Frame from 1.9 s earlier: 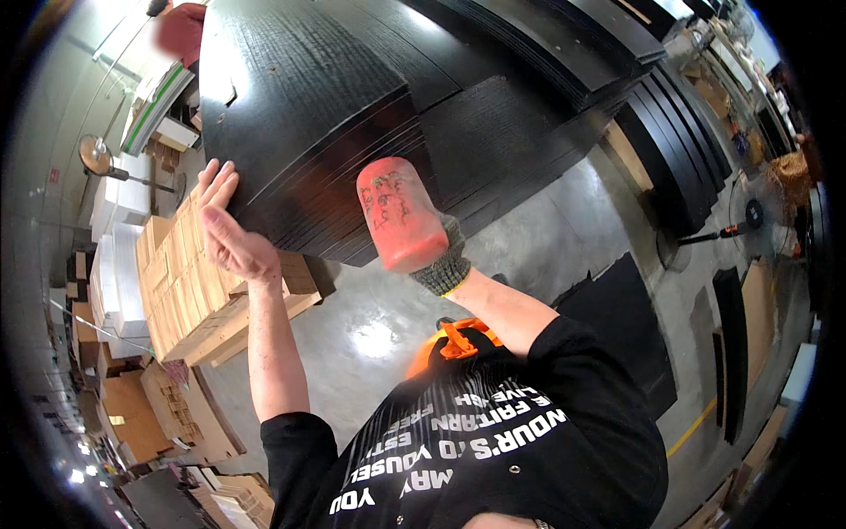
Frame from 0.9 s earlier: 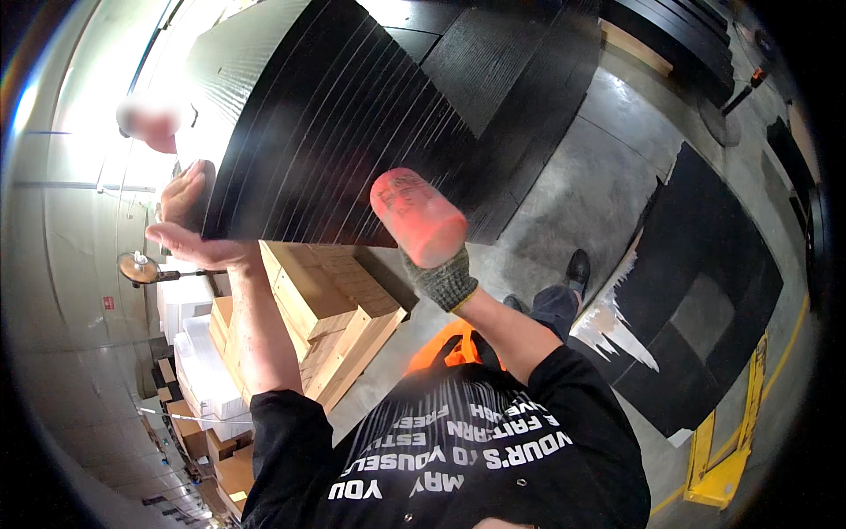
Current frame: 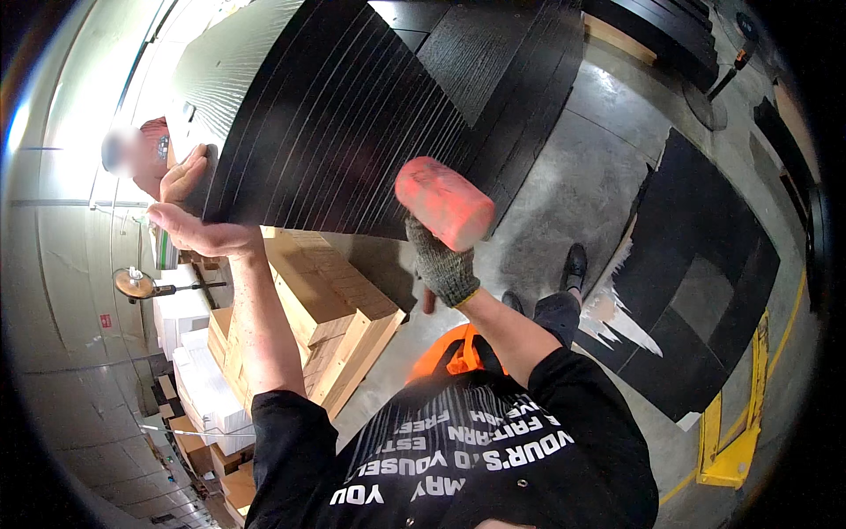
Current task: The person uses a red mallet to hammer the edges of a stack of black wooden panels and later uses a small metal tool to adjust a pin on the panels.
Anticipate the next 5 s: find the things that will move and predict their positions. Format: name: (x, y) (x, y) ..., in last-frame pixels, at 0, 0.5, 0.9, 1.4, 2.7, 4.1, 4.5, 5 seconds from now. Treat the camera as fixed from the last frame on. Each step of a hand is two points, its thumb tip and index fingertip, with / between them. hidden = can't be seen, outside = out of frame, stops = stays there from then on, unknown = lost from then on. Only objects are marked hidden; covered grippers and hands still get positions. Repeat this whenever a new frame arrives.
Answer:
red mallet: (444, 206) (444, 204) (433, 205) (470, 211) (463, 210) (539, 148) (561, 102) (482, 36)
left hand: (152, 217)/(202, 156) (151, 221)/(191, 161) (147, 215)/(188, 161) (161, 212)/(176, 146) (158, 236)/(173, 165) (153, 245)/(199, 209) unknown
right hand: (412, 238)/(416, 215) (413, 230)/(418, 217) (410, 232)/(414, 218) (425, 228)/(429, 228) (435, 235)/(434, 240) (516, 181)/(525, 178) (535, 148)/(544, 146) (480, 64)/(488, 62)

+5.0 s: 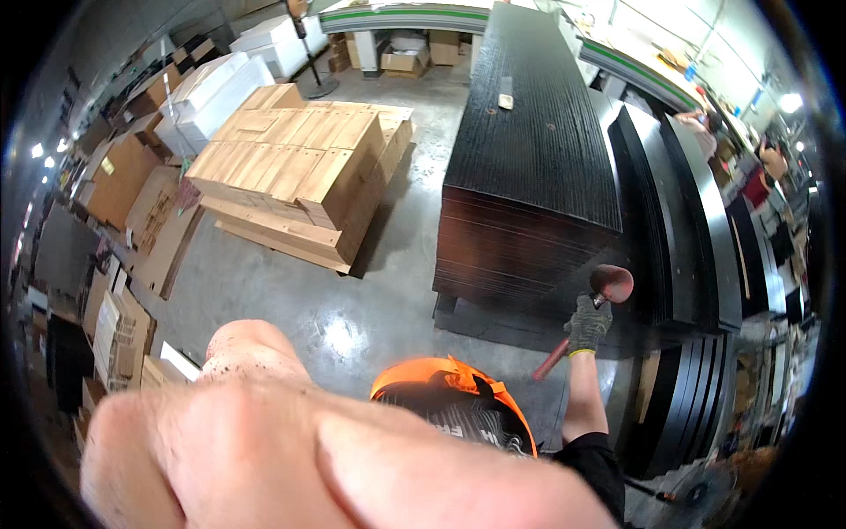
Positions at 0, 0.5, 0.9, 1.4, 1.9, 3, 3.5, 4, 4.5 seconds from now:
red mallet: (608, 287) (599, 240) (607, 241) (614, 243) (613, 241) (536, 284) (507, 304) (497, 290) (493, 297)
right hand: (586, 292)/(589, 297) (587, 265)/(598, 252) (590, 269)/(591, 264) (593, 295)/(605, 271) (591, 293)/(606, 266) (559, 293)/(531, 253) (507, 310)/(533, 274) (501, 299)/(522, 275) (499, 302)/(510, 285)

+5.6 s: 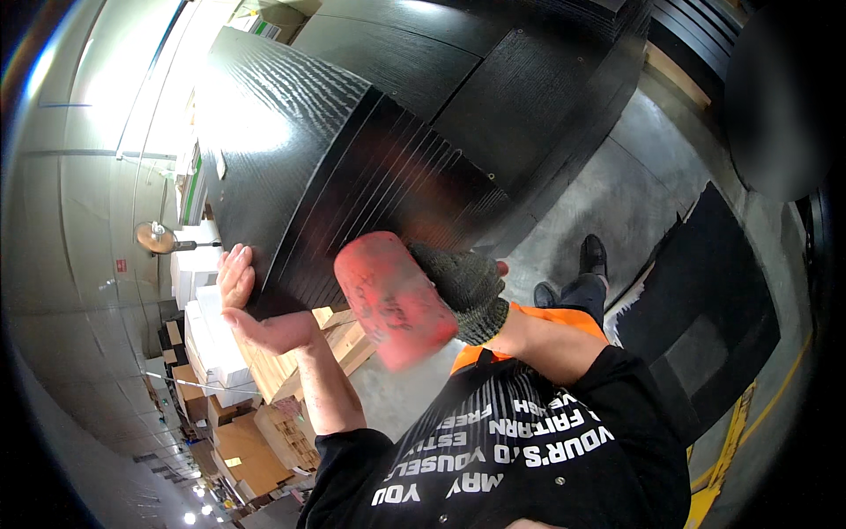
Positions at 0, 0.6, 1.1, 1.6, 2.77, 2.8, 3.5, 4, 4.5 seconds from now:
red mallet: (395, 299) (436, 279) (447, 275) (463, 252) (482, 263) (471, 254) (481, 131) (473, 141) (478, 155)
left hand: (225, 320)/(249, 272) (214, 315)/(239, 270) (209, 315)/(232, 268) (204, 313)/(225, 264) (204, 317)/(218, 267) (204, 316)/(217, 266) (201, 329)/(230, 287) (205, 328)/(241, 317) (210, 326)/(242, 315)
right hand: (398, 290)/(398, 262) (441, 279)/(428, 262) (448, 274)/(436, 261) (471, 248)/(451, 231) (492, 248)/(472, 229) (485, 246)/(464, 226) (503, 180)/(508, 166) (500, 188)/(494, 169) (503, 182)/(503, 164)

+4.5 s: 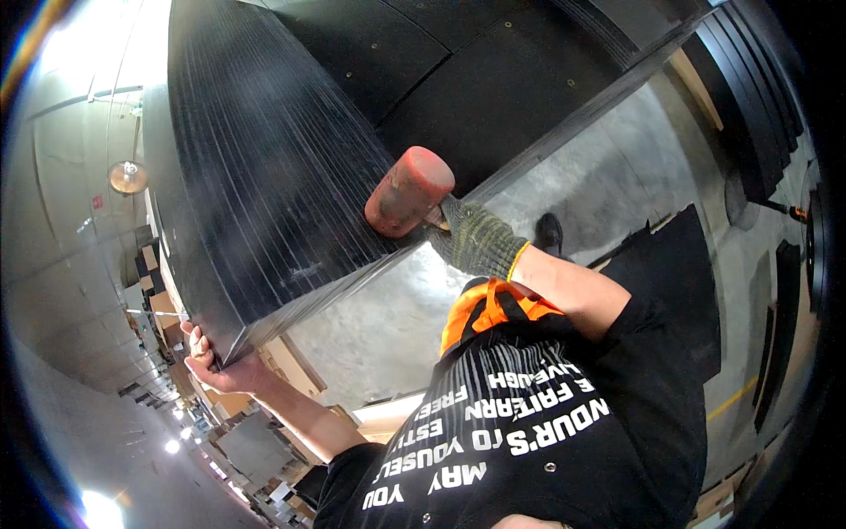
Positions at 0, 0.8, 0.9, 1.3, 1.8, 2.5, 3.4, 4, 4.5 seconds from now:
red mallet: (410, 193) (425, 170) (417, 187) (436, 171) (436, 192) (458, 189) (419, 294) (371, 293) (360, 295)
left hand: (188, 361)/(208, 355) (185, 366)/(205, 354) (186, 366)/(205, 352) (186, 367)/(204, 352) (187, 366)/(205, 352) (187, 360)/(202, 352) (182, 372)/(197, 341) stops
right hand: (429, 228)/(436, 205) (434, 212)/(436, 194) (435, 214)/(437, 198) (443, 210)/(446, 192) (457, 221)/(454, 209) (465, 230)/(469, 221) (406, 295)/(400, 276) (386, 285)/(364, 276) (369, 286)/(348, 277)

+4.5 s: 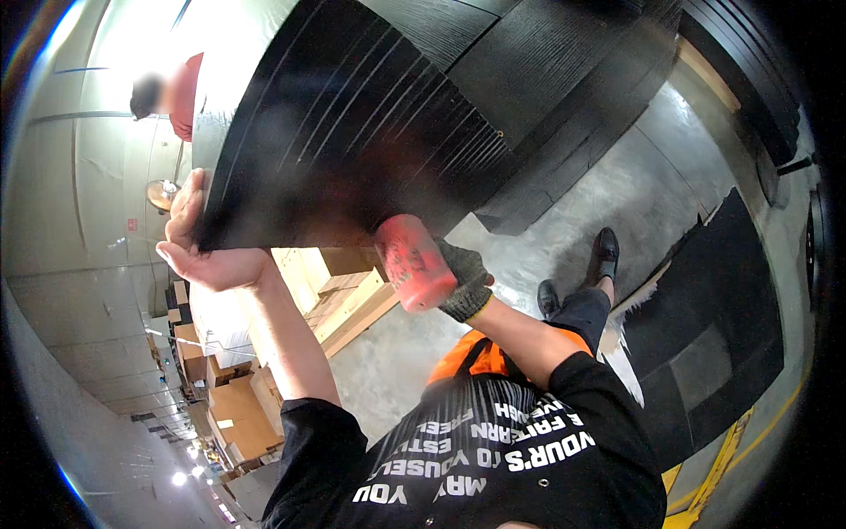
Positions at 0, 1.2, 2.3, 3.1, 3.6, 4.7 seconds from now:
red mallet: (416, 263) (496, 241) (498, 210) (485, 213) (465, 209) (428, 215)
left hand: (162, 255)/(196, 206) (159, 247)/(178, 196) (153, 250)/(165, 198) (151, 251)/(160, 201) (156, 255)/(172, 210) (185, 256)/(214, 223)
right hand: (429, 251)/(403, 241) (472, 228)/(476, 199) (469, 231)/(474, 212) (460, 232)/(471, 206) (474, 209)/(454, 184) (409, 206)/(394, 187)

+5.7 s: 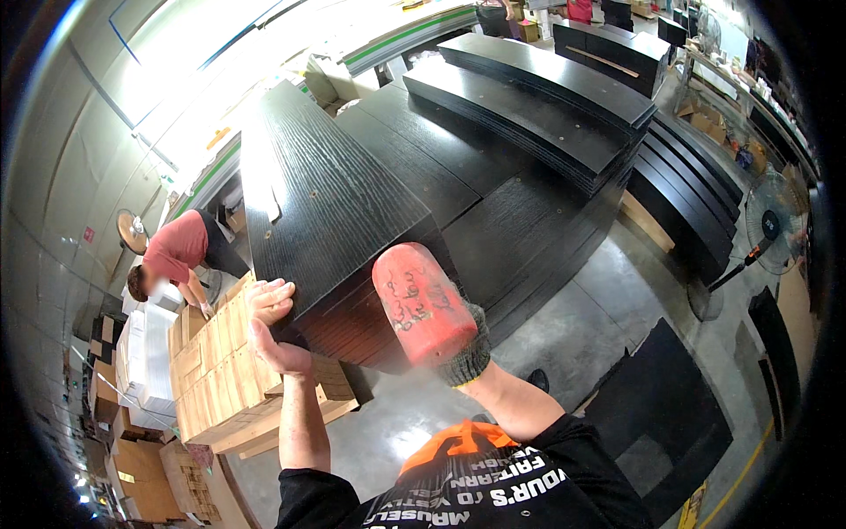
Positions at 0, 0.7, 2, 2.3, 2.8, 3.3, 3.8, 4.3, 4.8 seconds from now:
red mallet: (423, 304) (417, 328) (503, 211) (494, 170) (507, 172) stops
small flat metal blade: (271, 202) (271, 202) (271, 202) (271, 202) (266, 200) (282, 194) (464, 92) (627, 89) (635, 123)
left hand: (254, 326)/(289, 309) (257, 326)/(289, 308) (276, 310)/(301, 305) (284, 297)/(298, 299) (280, 208)/(264, 227) (276, 213)/(274, 217) (447, 122)/(440, 136) (656, 189)/(646, 181) (784, 319)/(789, 302)
right hand: (419, 312)/(416, 291) (405, 333)/(405, 299) (513, 227)/(522, 219) (503, 187)/(509, 170) (569, 224)/(574, 202) (575, 191)/(575, 164) (569, 165)/(542, 140) (634, 98)/(614, 112) (648, 127)/(648, 126)

